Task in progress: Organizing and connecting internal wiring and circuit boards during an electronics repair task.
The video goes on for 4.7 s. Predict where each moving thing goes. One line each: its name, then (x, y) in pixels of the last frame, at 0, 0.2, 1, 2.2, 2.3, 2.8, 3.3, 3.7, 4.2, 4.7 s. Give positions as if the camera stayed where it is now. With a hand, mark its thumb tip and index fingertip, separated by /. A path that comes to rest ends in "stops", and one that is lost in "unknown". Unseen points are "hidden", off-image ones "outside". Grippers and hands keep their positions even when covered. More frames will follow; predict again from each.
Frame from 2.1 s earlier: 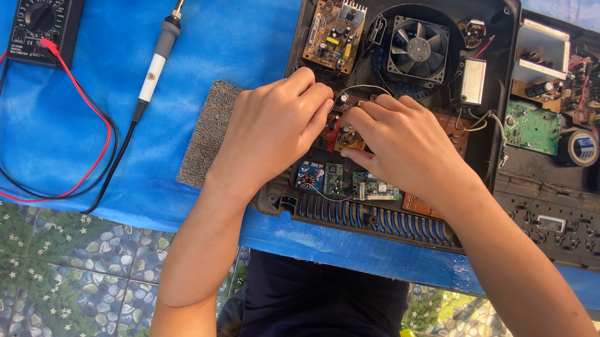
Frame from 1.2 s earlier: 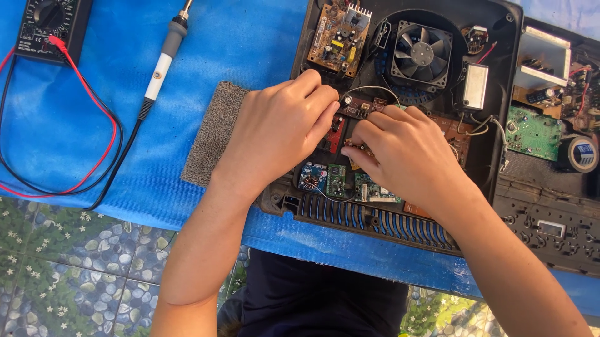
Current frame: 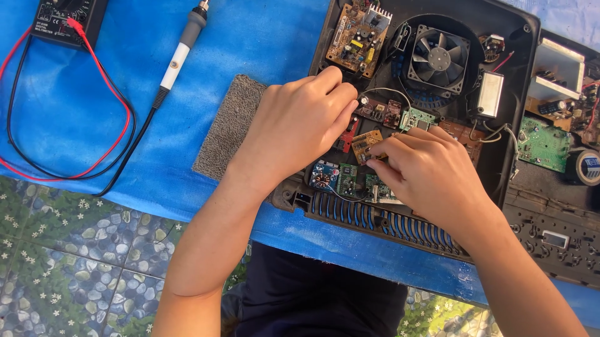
left hand: (353, 101)/(342, 103) (353, 101)/(344, 101) (353, 102)/(345, 100) (352, 99)/(342, 103) (352, 100)/(341, 104) (351, 141)/(345, 118) (339, 151)/(332, 121) stops
right hand: (372, 162)/(379, 156) (379, 163)/(380, 155) (381, 155)/(386, 148) (379, 150)/(389, 150) (378, 151)/(388, 148) (379, 150)/(390, 148) (379, 151)/(388, 148) (381, 151)/(391, 151) (378, 149)/(384, 146) (377, 151)/(384, 146)

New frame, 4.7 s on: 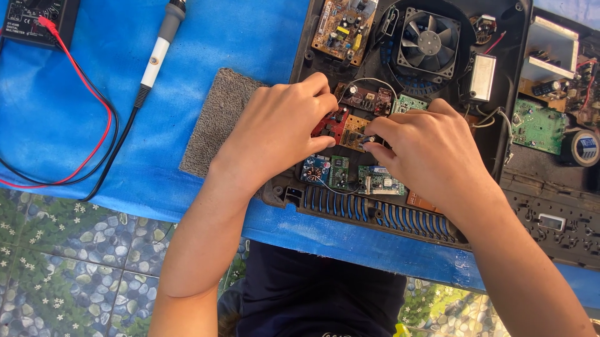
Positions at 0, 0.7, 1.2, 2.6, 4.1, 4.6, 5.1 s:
left hand: (332, 143)/(320, 112) (332, 142)/(322, 112) (344, 129)/(334, 98) (366, 94)/(323, 117) stops
right hand: (369, 142)/(376, 137) (369, 142)/(380, 139) (404, 137)/(414, 128) (400, 194)/(416, 177) (447, 155)/(453, 139) (424, 148)/(427, 133) (418, 149)/(422, 132)

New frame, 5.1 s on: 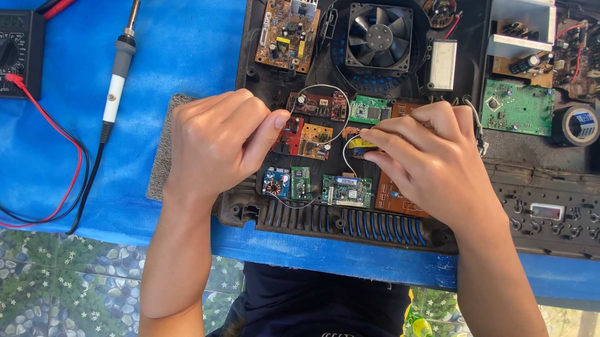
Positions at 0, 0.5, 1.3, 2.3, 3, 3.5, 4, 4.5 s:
left hand: (284, 110)/(254, 139) (286, 113)/(253, 138) (288, 117)/(257, 139) (325, 177)/(320, 166) (342, 142)/(340, 143) (348, 137)/(352, 138) (339, 188)/(324, 176) (343, 185)/(326, 179)
right hand: (366, 154)/(366, 137) (363, 151)/(368, 137) (363, 153)/(372, 132) (392, 132)/(390, 130) (391, 126)/(396, 131) (386, 135)/(382, 135) (397, 134)/(378, 126) (397, 132)/(380, 126)

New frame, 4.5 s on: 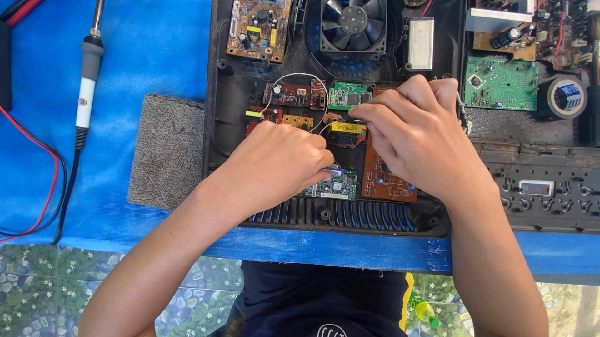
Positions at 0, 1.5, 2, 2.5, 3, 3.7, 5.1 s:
left hand: (328, 176)/(310, 171) (333, 193)/(322, 166) (332, 196)/(320, 167) (338, 131)/(323, 128) (343, 141)/(322, 131) (341, 141)/(323, 127) (278, 208)/(287, 154)
right hand: (377, 117)/(358, 112) (376, 120)/(358, 110) (374, 120)/(360, 111) (371, 123)/(360, 115) (374, 124)/(360, 118) (371, 124)/(359, 117) (427, 135)/(409, 132)

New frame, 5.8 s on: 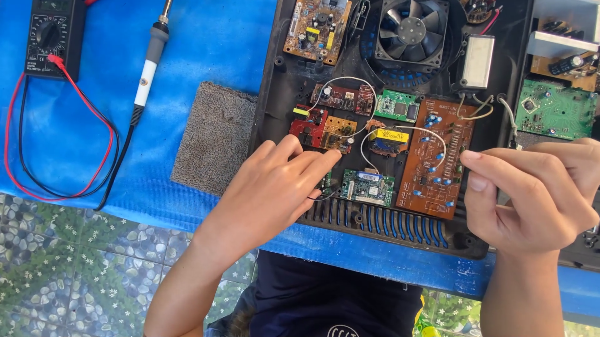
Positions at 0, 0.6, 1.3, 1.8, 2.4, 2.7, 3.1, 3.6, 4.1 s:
left hand: (313, 196)/(336, 152) (302, 191)/(325, 148) (300, 188)/(324, 138) (296, 183)/(318, 138) (297, 183)/(318, 134) (297, 188)/(320, 134) stops
right hand: (484, 166)/(467, 153) (486, 167)/(469, 154) (374, 192)/(351, 174) (331, 167)/(347, 167) (330, 168)/(346, 163) (329, 168)/(339, 157) (328, 167)/(339, 161) stops

